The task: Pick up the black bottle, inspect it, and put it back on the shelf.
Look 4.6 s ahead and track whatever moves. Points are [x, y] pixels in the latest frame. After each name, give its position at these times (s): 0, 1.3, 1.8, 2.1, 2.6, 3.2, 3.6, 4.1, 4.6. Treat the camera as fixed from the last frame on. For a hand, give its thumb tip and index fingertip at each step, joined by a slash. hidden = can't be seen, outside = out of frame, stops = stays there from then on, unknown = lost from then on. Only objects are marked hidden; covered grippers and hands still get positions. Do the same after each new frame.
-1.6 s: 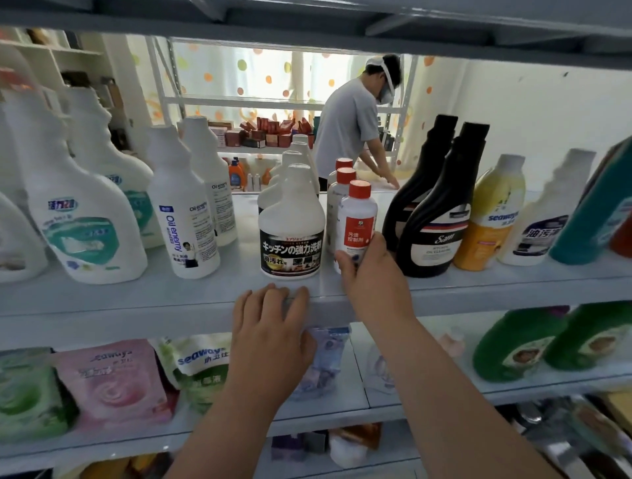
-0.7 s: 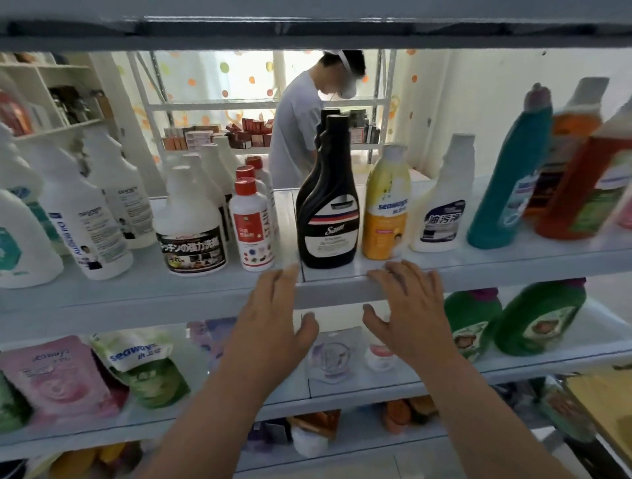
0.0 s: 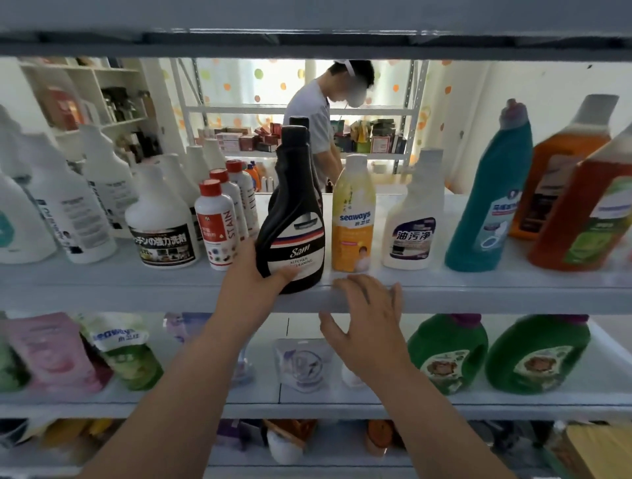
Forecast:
black Sam cleaner bottle: [292, 219] outside outside outside outside outside outside [168, 443] [236, 299]
left hand: [295, 265]/[277, 236] outside outside outside outside outside outside [115, 453]/[163, 434] [183, 306]/[217, 296]
right hand: [326, 312]/[335, 282] outside/[188, 475] outside outside outside [365, 460]/outside [264, 450]/[281, 466] [166, 445]/[195, 412] [217, 331]/[262, 292]

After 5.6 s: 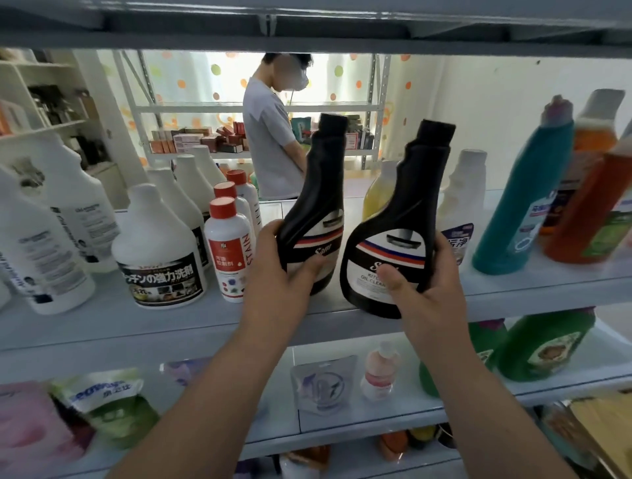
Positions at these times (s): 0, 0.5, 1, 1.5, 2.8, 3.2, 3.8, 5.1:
black Sam cleaner bottle: [398, 235] [316, 232] [307, 212] [301, 213] stops
black Sam cleaner bottle: [312, 217] [220, 299] [232, 329] [231, 362] outside outside outside outside
left hand: [317, 255]/[292, 221] [224, 340]/[199, 293] [226, 367]/[215, 318] [217, 405]/[211, 348] unknown
right hand: [380, 268]/[419, 225] [305, 265]/[328, 225] [311, 240]/[291, 192] [272, 271]/[271, 242] outside outside outside outside

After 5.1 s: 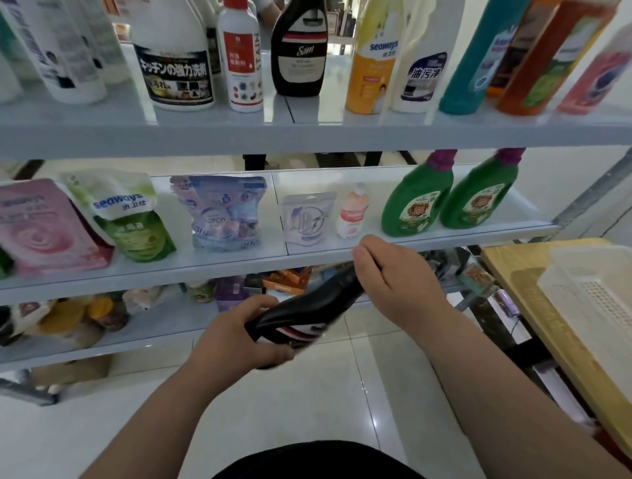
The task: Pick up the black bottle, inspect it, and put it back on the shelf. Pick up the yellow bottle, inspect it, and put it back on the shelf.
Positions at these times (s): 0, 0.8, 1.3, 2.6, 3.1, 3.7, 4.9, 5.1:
black Sam cleaner bottle: [308, 311] [296, 194] [312, 37] [304, 45] stops
yellow Seaways bottle: [375, 54] [375, 54] [375, 54] [375, 54] [372, 50] [383, 50] [405, 272] [396, 287]
left hand: [291, 358]/[284, 308] [274, 226]/[277, 199] [262, 161]/[247, 124] [270, 155]/[251, 133] [388, 101]/[357, 62] [404, 99]/[369, 59] [414, 301]/[387, 258] [395, 315]/[378, 274]
right hand: [355, 248]/[365, 270] [293, 232]/[306, 193] [307, 83]/[327, 34] [376, 156]/[374, 123] [398, 164]/[406, 121] [409, 149]/[410, 111] [400, 277]/[401, 224] [389, 292]/[391, 235]

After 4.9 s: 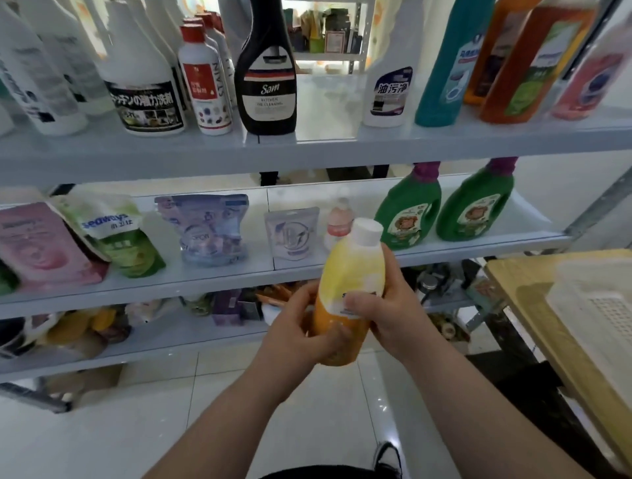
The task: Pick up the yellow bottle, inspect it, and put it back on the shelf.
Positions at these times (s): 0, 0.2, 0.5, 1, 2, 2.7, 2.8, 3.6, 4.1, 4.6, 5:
yellow Seaways bottle: [349, 293] [338, 310] [352, 319] [379, 284] [382, 262] [324, 304] [318, 287] [317, 212] [349, 71] [331, 72] [327, 73]
left hand: [354, 324]/[334, 279] [336, 338]/[326, 295] [330, 307]/[352, 315] [349, 267]/[406, 297] [374, 305]/[346, 254] [345, 340]/[312, 292] [342, 334]/[302, 296] [305, 247]/[294, 207] [308, 153]/[292, 112] [303, 200]/[286, 151] [302, 200]/[286, 147]
right hand: [342, 299]/[350, 243] [330, 314]/[341, 254] [359, 293]/[341, 266] [382, 254]/[368, 232] [396, 233]/[400, 246] [331, 261]/[343, 240] [302, 284]/[334, 253] [318, 230]/[347, 178] [328, 84]/[374, 38] [313, 93]/[344, 58] [316, 105]/[352, 77]

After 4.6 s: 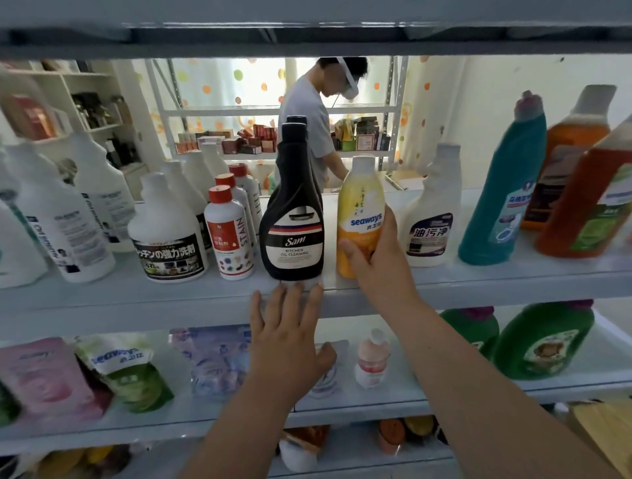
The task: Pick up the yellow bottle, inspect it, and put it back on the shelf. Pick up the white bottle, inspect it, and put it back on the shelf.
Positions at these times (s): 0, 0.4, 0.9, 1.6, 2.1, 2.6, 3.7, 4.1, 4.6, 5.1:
white bottle with purple label: [433, 212] [433, 212] [433, 212] [427, 212] [471, 269] outside outside outside outside outside
left hand: [328, 355]/[310, 294] [326, 354]/[310, 291] [330, 336]/[306, 295] [442, 243]/[407, 236] [475, 311]/[460, 289] outside outside outside outside outside
right hand: [340, 239]/[375, 202] [344, 248]/[383, 217] [439, 318]/[432, 278] [478, 323]/[468, 276] [516, 303]/[486, 272] [487, 430]/[460, 409] outside/[529, 461] outside/[519, 465] outside/[532, 466] [523, 464]/outside

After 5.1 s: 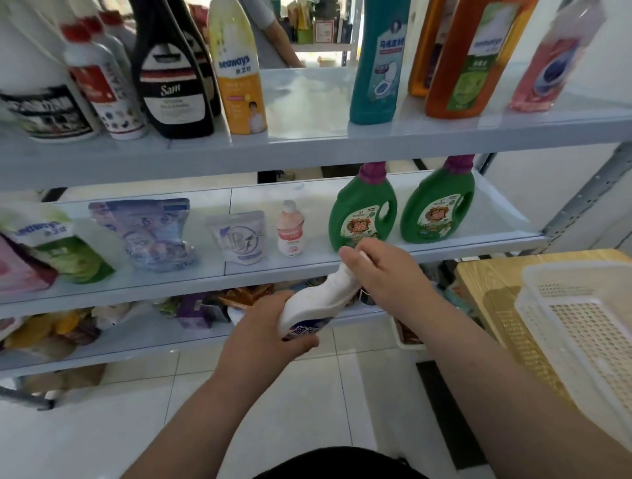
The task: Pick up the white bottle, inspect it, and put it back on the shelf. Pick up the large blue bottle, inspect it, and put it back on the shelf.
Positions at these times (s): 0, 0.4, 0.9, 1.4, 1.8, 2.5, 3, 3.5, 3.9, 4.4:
white bottle with purple label: [319, 301] [272, 349] [253, 291] [311, 147] [315, 51] [304, 66] [300, 72] stops
large teal-blue toilet cleaner bottle: [380, 54] [380, 54] [380, 54] [380, 54] [380, 54] [380, 54] [380, 54] [379, 30] [380, 42] [428, 113]
left hand: [324, 341]/[308, 297] [273, 379]/[287, 329] [236, 291]/[250, 281] [293, 205]/[300, 162] [260, 178]/[250, 136] [258, 205]/[249, 152] [268, 177]/[247, 149] [399, 102]/[354, 60] [391, 99]/[372, 83] [437, 150]/[416, 139]
right hand: [342, 249]/[356, 271] [307, 262]/[316, 278] [269, 267]/[272, 258] [270, 181]/[323, 141] [274, 74]/[332, 34] [272, 90]/[322, 61] [346, 174]/[347, 136] [403, 168]/[415, 137] [411, 167]/[414, 135] [442, 144]/[420, 143]

